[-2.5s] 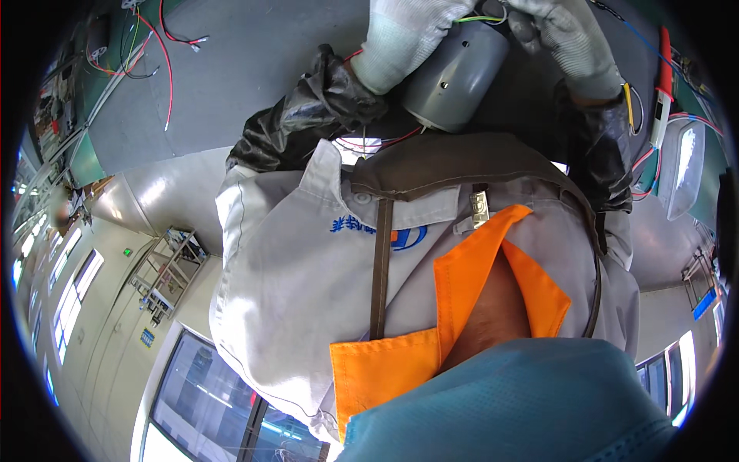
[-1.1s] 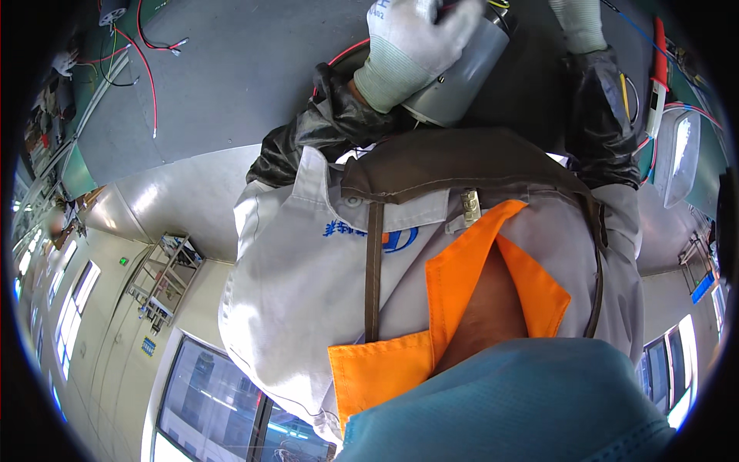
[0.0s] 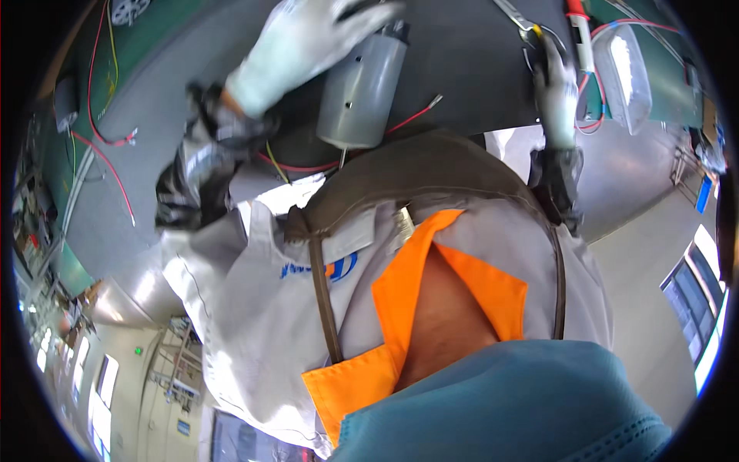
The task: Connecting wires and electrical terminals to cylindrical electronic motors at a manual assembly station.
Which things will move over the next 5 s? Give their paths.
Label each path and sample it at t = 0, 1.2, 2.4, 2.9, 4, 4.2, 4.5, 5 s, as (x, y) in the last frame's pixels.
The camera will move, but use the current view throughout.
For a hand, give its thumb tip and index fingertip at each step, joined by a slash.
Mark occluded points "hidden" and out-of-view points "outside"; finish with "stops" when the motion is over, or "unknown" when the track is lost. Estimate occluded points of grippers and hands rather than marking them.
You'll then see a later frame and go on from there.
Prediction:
scissors with yellow handle: (529, 29) (513, 34) (556, 14) stops
blue test lead with clip: outside outside (431, 48) (529, 43) (536, 6) (538, 10) (539, 12) (510, 4)
left hand: (389, 21)/outside (195, 128)/(242, 39) (314, 156)/(324, 153) (425, 6)/(426, 17) outside outside outside outside
right hand: (535, 62)/(546, 35) (503, 40)/(511, 10) (434, 66)/(427, 53) (499, 43)/outside (536, 15)/outside (532, 19)/outside (527, 16)/outside (523, 22)/outside

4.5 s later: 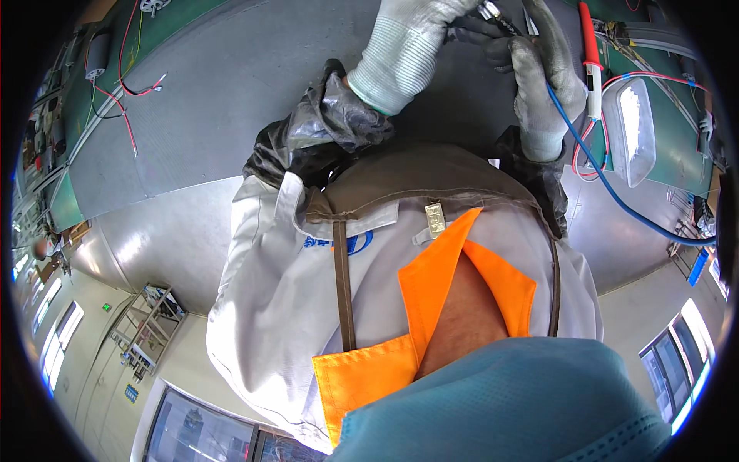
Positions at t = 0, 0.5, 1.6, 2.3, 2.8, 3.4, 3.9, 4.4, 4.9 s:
gray cylindrical motor with wires: hidden hidden hidden hidden outside outside (384, 62) (398, 46) (408, 79)
red and white test probe: (591, 60) (591, 60) outside (582, 39) (570, 69) stops
blue test lead with clip: (514, 31) (499, 30) (481, 30) (535, 29) hidden hidden hidden hidden hidden
left hand: outside outside/(465, 2) (413, 3)/(438, 3) outside outside outside (357, 18)/outside (370, 7)/(335, 21) (379, 37)/(371, 35)
right hand: (519, 44)/(534, 6) (523, 56)/(540, 17) outside (564, 57)/(559, 54) outside outside (452, 28)/(442, 7) (345, 172)/(326, 162) (618, 92)/(624, 92)

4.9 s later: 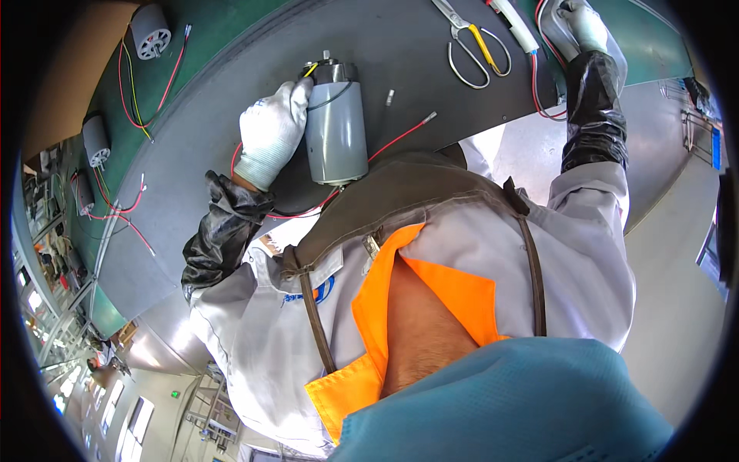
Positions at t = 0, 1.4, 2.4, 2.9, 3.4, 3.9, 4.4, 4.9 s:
gray cylindrical motor with wires: (335, 125) (349, 140) (364, 132) (371, 130) (364, 134) (370, 134) stops
scissors with yellow handle: (464, 27) (464, 27) (464, 27) (464, 27) (464, 27) (464, 61) (499, 98) (442, 82)
left hand: (305, 86)/(299, 85) (333, 94)/(342, 101) (360, 72)/(359, 66) (357, 85)/(347, 68) (355, 98)/(357, 86) (363, 97)/(351, 78) (353, 56)/(369, 34) (333, 31)/(352, 29)
right hand: (565, 17)/(570, 13) (370, 96)/(358, 78) (370, 64)/(362, 63) (411, 28)/(418, 32) (378, 57)/(374, 68) (459, 33)/(456, 20) (503, 120)/(507, 87) (441, 97)/(432, 65)

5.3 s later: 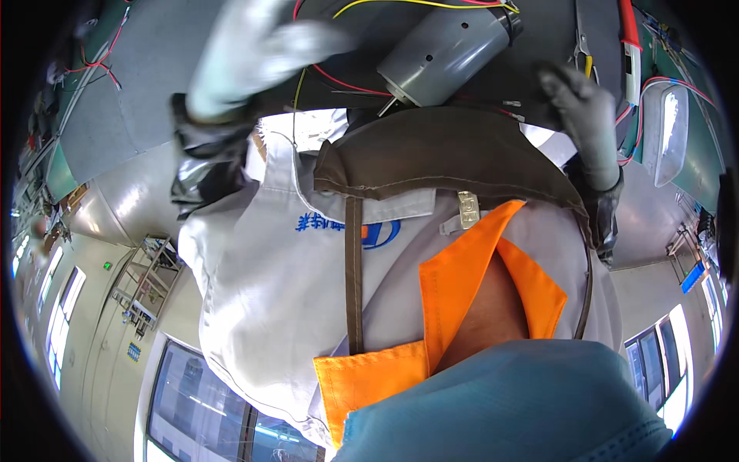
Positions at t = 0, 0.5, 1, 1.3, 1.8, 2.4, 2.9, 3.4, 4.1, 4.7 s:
red and white test probe: (630, 44) (630, 44) (630, 44) (630, 44) (630, 44) (630, 44) outside outside (644, 79) (644, 79)
blue test lead with clip: hidden hidden (606, 33) (516, 17) (553, 25) (549, 21) (511, 2) (518, 4) (559, 15) hidden
right hand: (540, 69)/(546, 48) outside (581, 36)/(576, 26) (505, 50)/(490, 32) (556, 45)/(567, 14) (573, 45)/(591, 15) outside outside (566, 61)/(565, 35) unknown

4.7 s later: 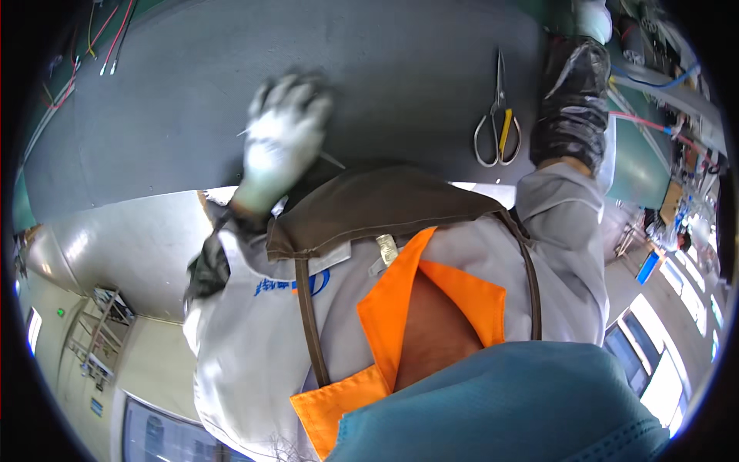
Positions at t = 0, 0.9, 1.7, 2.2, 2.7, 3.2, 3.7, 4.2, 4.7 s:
gray cylindrical motor with wires: hidden (418, 58) (344, 91) (340, 96) (365, 117) (367, 121) (369, 136) (375, 127) (381, 123)
left hand: (309, 125)/(324, 95) (377, 43)/(392, 44) (319, 28)/(321, 53) (334, 23)/(310, 31) (363, 53)/(346, 45) (361, 47)/(334, 82) (368, 47)/(369, 61) (392, 64)/(394, 65) (391, 51)/(397, 40)
right hand: outside (446, 115)/(464, 53) (251, 217)/(238, 204) (607, 139)/(604, 136) (616, 142)/(616, 135) (447, 95)/(437, 72) (390, 119)/(379, 101) (438, 57)/(438, 23) (412, 44)/(402, 42)

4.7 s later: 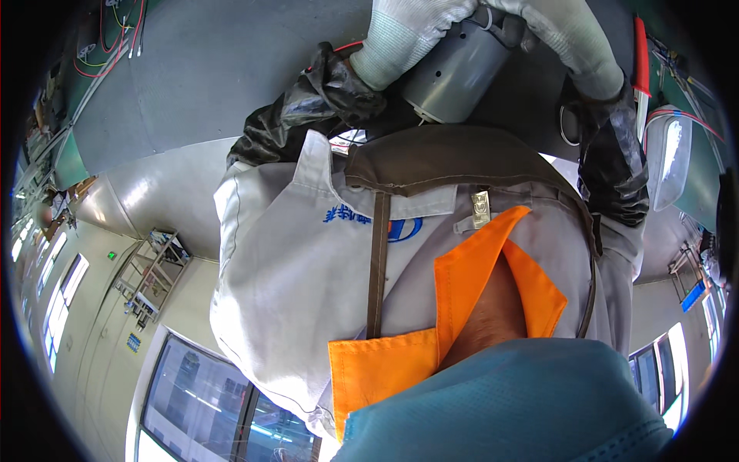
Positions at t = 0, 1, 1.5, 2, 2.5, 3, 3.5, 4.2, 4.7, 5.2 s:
gray cylindrical motor with wires: (460, 69) (481, 76) (494, 80) (506, 110) (512, 107) (518, 108) (552, 127) (552, 127) hidden hidden
scissors with yellow handle: (568, 118) (568, 118) (568, 118) (568, 118) (608, 156) (619, 162) (648, 155) (666, 151) stops
blue test lead with clip: hidden hidden hidden hidden hidden hidden hidden hidden (554, 84) (604, 77)
left hand: (468, 1)/outside (490, 15)/(485, 12) (511, 43)/(502, 36) (559, 85)/(559, 58) (594, 38)/(588, 35) (566, 37)/(601, 24) (502, 103)/(526, 37) outside (475, 91)/(479, 81) (590, 32)/(601, 47)
right hand: outside outside outside (648, 84)/(645, 80) (587, 173)/(609, 150) (586, 139)/(598, 101) (611, 122)/(626, 107) (660, 82)/(665, 77) (549, 95)/(547, 81) (615, 102)/(633, 74)

